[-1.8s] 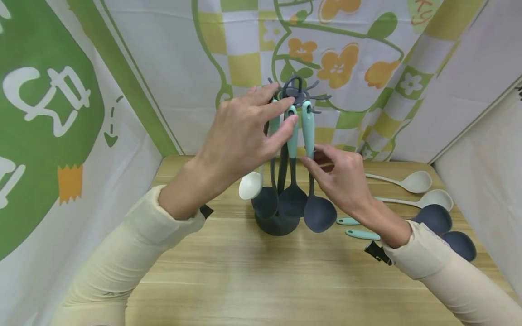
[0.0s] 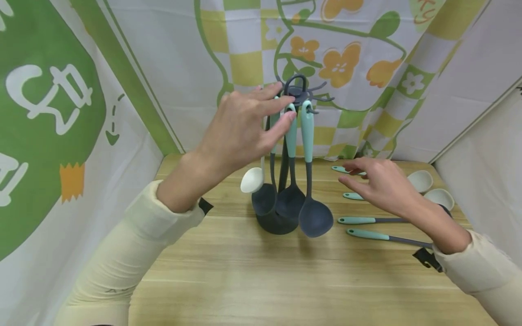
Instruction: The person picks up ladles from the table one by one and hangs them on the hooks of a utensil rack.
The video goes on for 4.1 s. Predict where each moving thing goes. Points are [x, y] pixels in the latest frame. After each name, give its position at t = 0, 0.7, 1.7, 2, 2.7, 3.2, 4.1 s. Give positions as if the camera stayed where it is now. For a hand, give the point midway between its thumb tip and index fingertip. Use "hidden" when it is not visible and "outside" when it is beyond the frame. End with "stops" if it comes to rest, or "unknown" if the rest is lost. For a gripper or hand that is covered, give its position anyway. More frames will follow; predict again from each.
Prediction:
left hand: [286, 110] [283, 109] [280, 107] [280, 107] [280, 107] [284, 108] [296, 113]
right hand: [331, 173] [343, 190] [351, 216] [354, 222] [354, 236] [357, 237] [360, 236]

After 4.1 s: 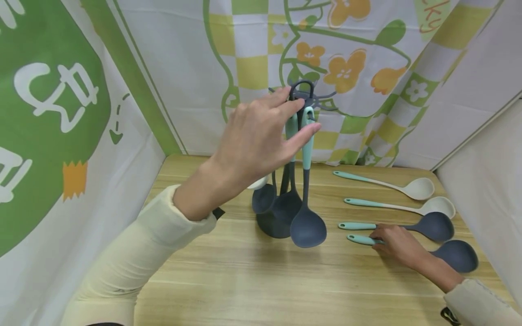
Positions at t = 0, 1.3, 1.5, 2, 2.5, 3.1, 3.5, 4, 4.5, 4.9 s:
dark ladle with mint handle: [412, 247] [411, 244] [411, 243] [414, 242] [422, 238] [435, 235] [439, 230] [444, 228] [449, 225] [446, 223]
right hand: [361, 241] [366, 232] [369, 230] [375, 227] [385, 217] [403, 208] [412, 205] [423, 202] [429, 198] [428, 194]

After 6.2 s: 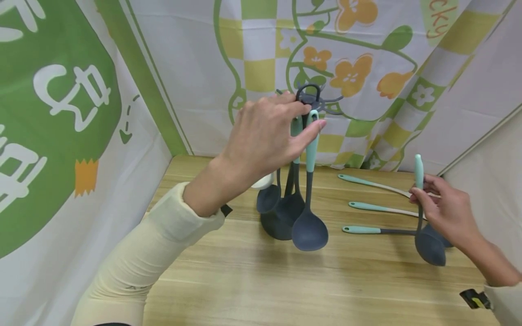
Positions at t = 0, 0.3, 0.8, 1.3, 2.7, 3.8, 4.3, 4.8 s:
dark ladle with mint handle: [421, 209] [415, 207] [405, 204] [394, 196] [373, 184] [357, 176] [353, 173] [347, 172]
right hand: [403, 187] [398, 184] [387, 181] [377, 173] [354, 164] [340, 155] [334, 151] [329, 150]

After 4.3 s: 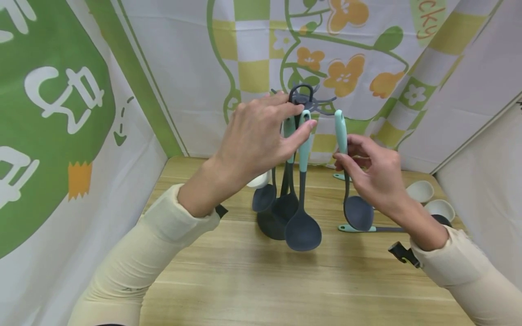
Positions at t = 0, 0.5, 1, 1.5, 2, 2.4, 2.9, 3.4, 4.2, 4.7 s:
dark ladle with mint handle: [347, 172] [341, 172] [333, 170] [323, 167] [316, 164] [313, 165] stops
right hand: [328, 151] [322, 150] [316, 148] [307, 143] [303, 141] [303, 142] [304, 142] [304, 144] [313, 152] [320, 159]

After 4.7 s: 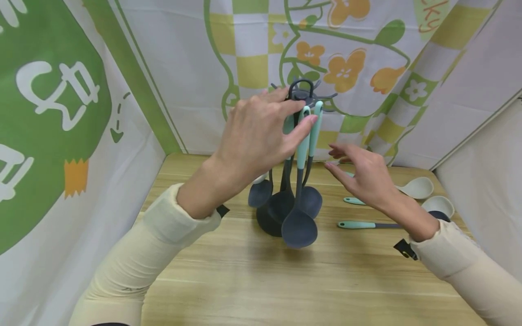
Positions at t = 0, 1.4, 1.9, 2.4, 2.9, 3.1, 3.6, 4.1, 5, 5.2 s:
right hand: [320, 157] [347, 179] [352, 191] [352, 202] [355, 211] [354, 215] [353, 222] stops

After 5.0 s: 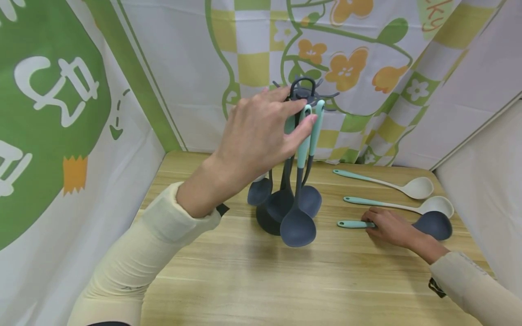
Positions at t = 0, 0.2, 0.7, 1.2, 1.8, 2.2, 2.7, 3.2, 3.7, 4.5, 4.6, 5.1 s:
dark ladle with mint handle: [395, 225] [395, 225] [393, 224] [393, 222] [396, 219] [401, 215] [406, 211] [411, 208] [418, 207] [430, 202] [431, 202] [440, 201]
right hand: [354, 225] [354, 224] [354, 222] [355, 220] [359, 215] [364, 209] [372, 202] [381, 198] [392, 192] [411, 184] [414, 183] [426, 180]

